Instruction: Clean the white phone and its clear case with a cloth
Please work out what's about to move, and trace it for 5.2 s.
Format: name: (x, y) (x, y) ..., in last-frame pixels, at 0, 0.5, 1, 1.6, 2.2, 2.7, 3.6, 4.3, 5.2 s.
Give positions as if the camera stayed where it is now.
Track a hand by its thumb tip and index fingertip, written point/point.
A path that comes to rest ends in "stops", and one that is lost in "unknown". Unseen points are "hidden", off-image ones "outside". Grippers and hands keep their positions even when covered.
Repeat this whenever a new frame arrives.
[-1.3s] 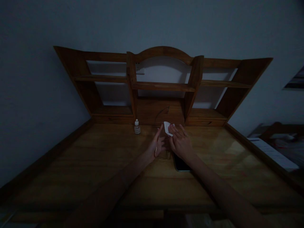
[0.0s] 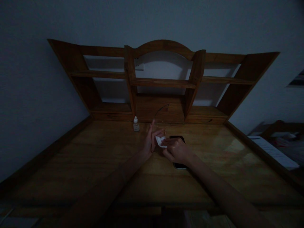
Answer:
clear phone case: (158, 137) (156, 136) (154, 133) (157, 135) (155, 134) (156, 133) (162, 140) (160, 141) (160, 134)
white cloth: (161, 141) (163, 150) (156, 147) (163, 145) (162, 144) (159, 147) (174, 125) (169, 135) (163, 140)
left hand: (153, 125)/(157, 122) (148, 124)/(150, 120) (146, 124)/(149, 120) (149, 124)/(153, 121) (147, 123)/(150, 120) (149, 123)/(153, 120) (162, 127)/(172, 127) (161, 125)/(167, 120) (157, 124)/(161, 120)
right hand: (165, 149)/(165, 152) (165, 148)/(172, 157) (159, 148)/(161, 156) (167, 141)/(168, 149) (166, 141)/(164, 149) (163, 140)/(159, 145) (181, 124)/(175, 120) (175, 129)/(169, 126) (170, 133)/(164, 131)

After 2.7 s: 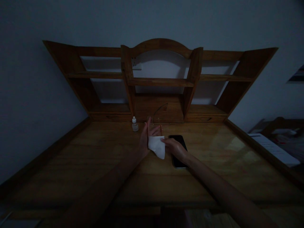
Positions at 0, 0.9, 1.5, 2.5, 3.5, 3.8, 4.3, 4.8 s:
clear phone case: (154, 133) (161, 140) (159, 140) (159, 134) (161, 139) (159, 139) (163, 145) (163, 143)
white cloth: (157, 146) (172, 125) (167, 134) (162, 140) (173, 128) (183, 120) (165, 124) (167, 124)
left hand: (147, 123)/(151, 119) (160, 126)/(171, 126) (159, 125)/(165, 119) (155, 123)/(159, 120) (158, 125)/(167, 122) (154, 126)/(163, 125) (160, 129)/(169, 132) (160, 129)/(169, 131)
right hand: (161, 140)/(158, 145) (179, 123)/(173, 119) (173, 129)/(167, 126) (168, 133)/(163, 131) (180, 123)/(173, 120) (189, 120)/(183, 115) (171, 135)/(163, 124) (170, 135)/(164, 125)

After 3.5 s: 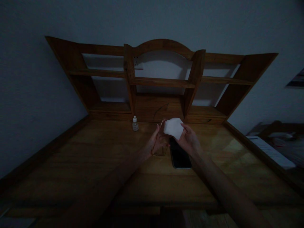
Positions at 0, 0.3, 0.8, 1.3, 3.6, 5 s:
white cloth: (173, 128) (184, 120) (166, 124) (168, 125) (165, 153) (164, 144)
left hand: (159, 125)/(167, 122) (154, 126)/(163, 125) (160, 129)/(169, 132) (161, 129)/(169, 131) (156, 126)/(158, 123) (155, 124)/(158, 120)
right hand: (181, 124)/(174, 121) (190, 121)/(184, 116) (171, 136)/(164, 125) (170, 135)/(165, 125) (166, 148)/(168, 156) (168, 135)/(163, 139)

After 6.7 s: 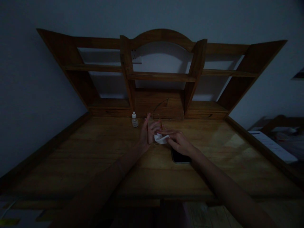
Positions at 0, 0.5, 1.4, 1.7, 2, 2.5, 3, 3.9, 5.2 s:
clear phone case: (155, 130) (156, 132) (153, 131) (156, 133) (159, 135) (163, 138) (161, 137) hidden (160, 133)
white cloth: (161, 138) (169, 126) (171, 126) (175, 124) (179, 122) (175, 119) (160, 130) (161, 130) (155, 136)
left hand: (147, 119)/(150, 115) (149, 119)/(152, 116) (152, 120)/(160, 120) unknown
right hand: (166, 139)/(158, 140) (175, 126)/(171, 128) (173, 123)/(169, 121) (175, 122)/(173, 119) (176, 122)/(177, 118) (175, 124)/(172, 113) (155, 144)/(156, 124) (157, 140)/(156, 123) (153, 146)/(153, 127)

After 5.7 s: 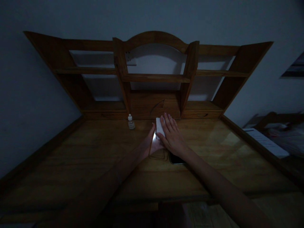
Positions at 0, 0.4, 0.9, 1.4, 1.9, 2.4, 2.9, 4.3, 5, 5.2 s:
clear phone case: (158, 141) (155, 135) (151, 132) (157, 137) (158, 141) (157, 138) (156, 136) (154, 134) stops
white cloth: (160, 127) (157, 132) (150, 142) (154, 135) (161, 127) (164, 124) (158, 130) (167, 130) (148, 148) (150, 142)
left hand: (157, 124)/(166, 123) (147, 121)/(156, 117) (143, 120)/(151, 117) (151, 124)/(160, 119) (156, 124)/(166, 123) (154, 123)/(165, 122) (150, 122)/(160, 120) (146, 121)/(155, 119) (143, 123)/(156, 120) (146, 123)/(158, 120)
right hand: (159, 134)/(162, 117) (156, 140)/(158, 122) (150, 153)/(143, 137) (153, 143)/(148, 129) (161, 131)/(159, 118) (163, 130)/(164, 115) (156, 139)/(157, 121) (174, 120)/(161, 120) (148, 156)/(141, 139) (150, 150)/(145, 133)

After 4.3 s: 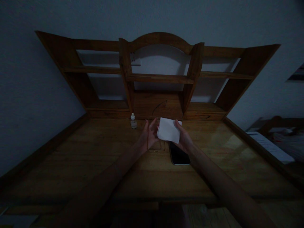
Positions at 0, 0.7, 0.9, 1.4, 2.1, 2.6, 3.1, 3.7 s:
clear phone case: (156, 134) (156, 134) (156, 133) (159, 138) (153, 132) (153, 131) (158, 137) (160, 146)
white cloth: (169, 130) (150, 147) (152, 141) (165, 129) (156, 136) (152, 142) (158, 135) (169, 125)
left hand: (149, 120)/(157, 118) (146, 123)/(158, 120) (148, 123)/(160, 120) (155, 122)/(168, 124) (144, 118)/(154, 115) (145, 120)/(155, 117) (155, 126)/(161, 120) (163, 129)/(174, 135)
right hand: (177, 120)/(164, 121) (150, 155)/(143, 138) (152, 149)/(147, 133) (164, 132)/(161, 119) (158, 141)/(150, 130) (153, 152)/(144, 141) (157, 143)/(150, 130) (168, 129)/(165, 117)

